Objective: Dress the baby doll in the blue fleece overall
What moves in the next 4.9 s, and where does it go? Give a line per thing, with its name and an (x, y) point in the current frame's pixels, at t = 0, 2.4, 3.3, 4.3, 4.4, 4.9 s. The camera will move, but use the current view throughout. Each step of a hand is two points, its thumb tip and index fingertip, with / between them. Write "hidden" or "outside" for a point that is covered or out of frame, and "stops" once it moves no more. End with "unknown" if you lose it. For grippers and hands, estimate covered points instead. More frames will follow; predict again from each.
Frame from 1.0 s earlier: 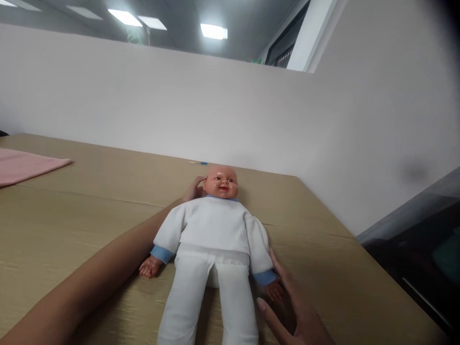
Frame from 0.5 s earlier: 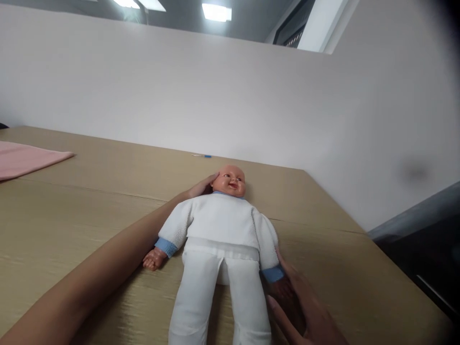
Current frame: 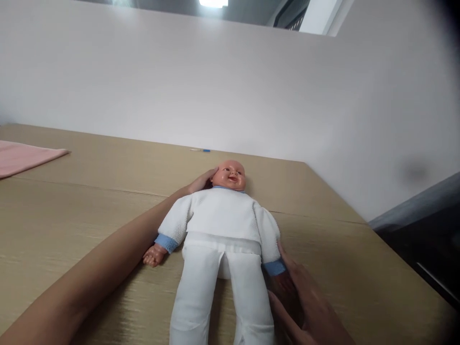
left hand: (219, 167)/(231, 176) outside unknown
right hand: (270, 285)/(275, 242) outside unknown

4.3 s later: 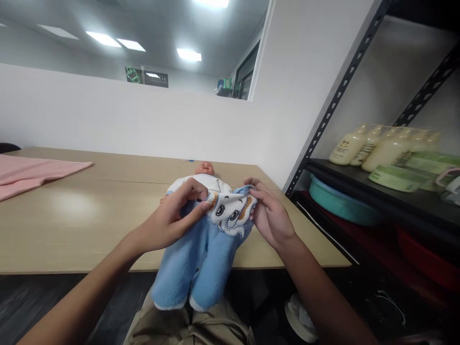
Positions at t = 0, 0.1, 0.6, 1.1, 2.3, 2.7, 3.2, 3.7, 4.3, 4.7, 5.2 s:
blue fleece overall: (208, 238) (208, 236) (203, 235) (213, 220) (206, 211) (206, 210) (210, 207) (209, 209) (204, 229) stops
left hand: (209, 201)/(205, 202) (208, 202)/(205, 201) (204, 181)/(204, 176) (210, 183)/(205, 174) (207, 187)/(212, 183) (202, 176)/(207, 176) (197, 174)/(205, 178) (194, 187)/(203, 189) (190, 217)/(190, 213) (189, 219)/(189, 215) (193, 218)/(189, 215)
right hand: (249, 188)/(247, 181) (252, 189)/(251, 180) (216, 223)/(211, 197) (228, 207)/(227, 194) (212, 194)/(205, 189) (215, 212)/(206, 205) (209, 204)/(202, 199) (213, 197)/(206, 195) (206, 218)/(204, 214) (204, 219)/(205, 213) (202, 214)/(202, 214)

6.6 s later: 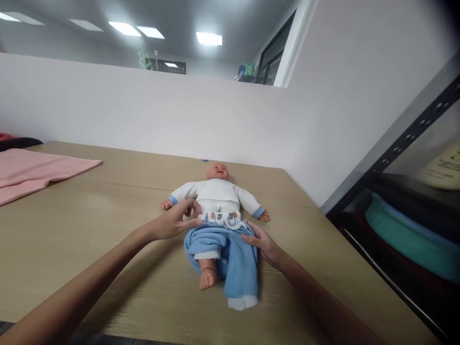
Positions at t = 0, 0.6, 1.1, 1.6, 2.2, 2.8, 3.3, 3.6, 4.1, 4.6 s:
blue fleece overall: (226, 249) (233, 252) (231, 246) (231, 239) (230, 241) (231, 248) (237, 272) (238, 273) (227, 254) (222, 250)
left hand: (204, 219)/(201, 215) (235, 233)/(242, 228) (230, 234)/(238, 241) (222, 226)/(234, 233) (226, 243)/(233, 241) (231, 240)/(234, 233) (230, 269)/(231, 245) (228, 274)/(232, 243) (222, 264)/(235, 241) (221, 269)/(221, 256)
right hand: (242, 234)/(235, 223) (248, 247)/(238, 242) (253, 246)/(227, 237) (250, 232)/(230, 239) (242, 238)/(238, 244) (239, 236)/(238, 228) (245, 284)/(250, 279) (249, 276)/(254, 266) (244, 257)/(247, 250) unknown

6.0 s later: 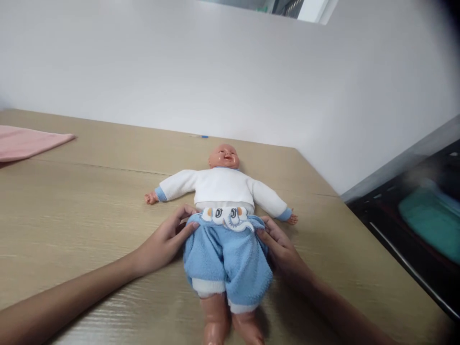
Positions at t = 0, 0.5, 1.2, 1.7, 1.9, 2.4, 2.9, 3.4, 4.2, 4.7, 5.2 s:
blue fleece overall: (226, 251) (229, 251) (223, 233) (225, 231) (225, 230) (223, 233) (225, 230) (222, 232) (222, 226) (220, 223) (219, 221)
left hand: (199, 221)/(200, 221) (196, 222)/(197, 225) (198, 190)/(197, 198) (204, 185)/(201, 195) (202, 196)/(200, 201) (199, 193)/(195, 200) (195, 191)/(197, 195) (199, 190)/(199, 193) (199, 185)/(197, 192) (201, 177)/(195, 186) (187, 244)/(184, 230)
right hand: (256, 227)/(252, 225) (258, 229)/(247, 219) (247, 202)/(250, 204) (255, 199)/(246, 196) (259, 205)/(247, 202) (256, 205)/(250, 204) (260, 202)/(252, 201) (259, 207)/(257, 211) (252, 194)/(250, 199) (250, 191)/(251, 201) outside/(188, 264)

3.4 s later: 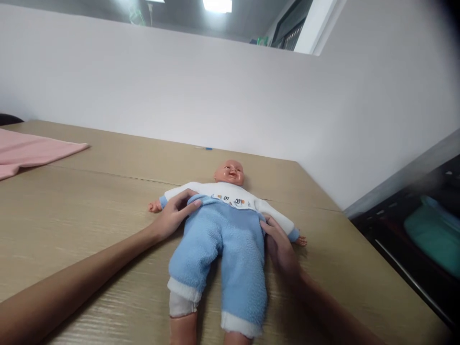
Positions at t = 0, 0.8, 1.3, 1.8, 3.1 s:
blue fleece overall: (223, 243) (223, 237) (221, 234) (220, 231) (219, 238)
left hand: (201, 200)/(201, 203) (202, 195)/(199, 202) (204, 188)/(198, 196) (188, 253)/(185, 240) (193, 192)/(190, 197)
right hand: (259, 219)/(257, 223) (253, 206)/(251, 210) (250, 203)/(252, 213) outside/(188, 274) (194, 188)/(183, 180)

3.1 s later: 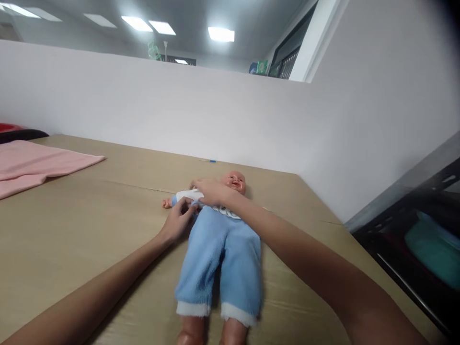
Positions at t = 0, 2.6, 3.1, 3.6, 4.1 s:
blue fleece overall: (224, 247) (222, 248) (223, 250) (219, 256) (222, 251)
left hand: (199, 202)/(197, 207) (217, 188)/(216, 190) (210, 190)/(211, 188) (254, 215)/(253, 212) (262, 215)/(264, 215)
right hand: (200, 198)/(191, 191) (224, 185)/(224, 192) (249, 210)/(252, 204) (282, 234)/(289, 225) (258, 213)/(261, 204)

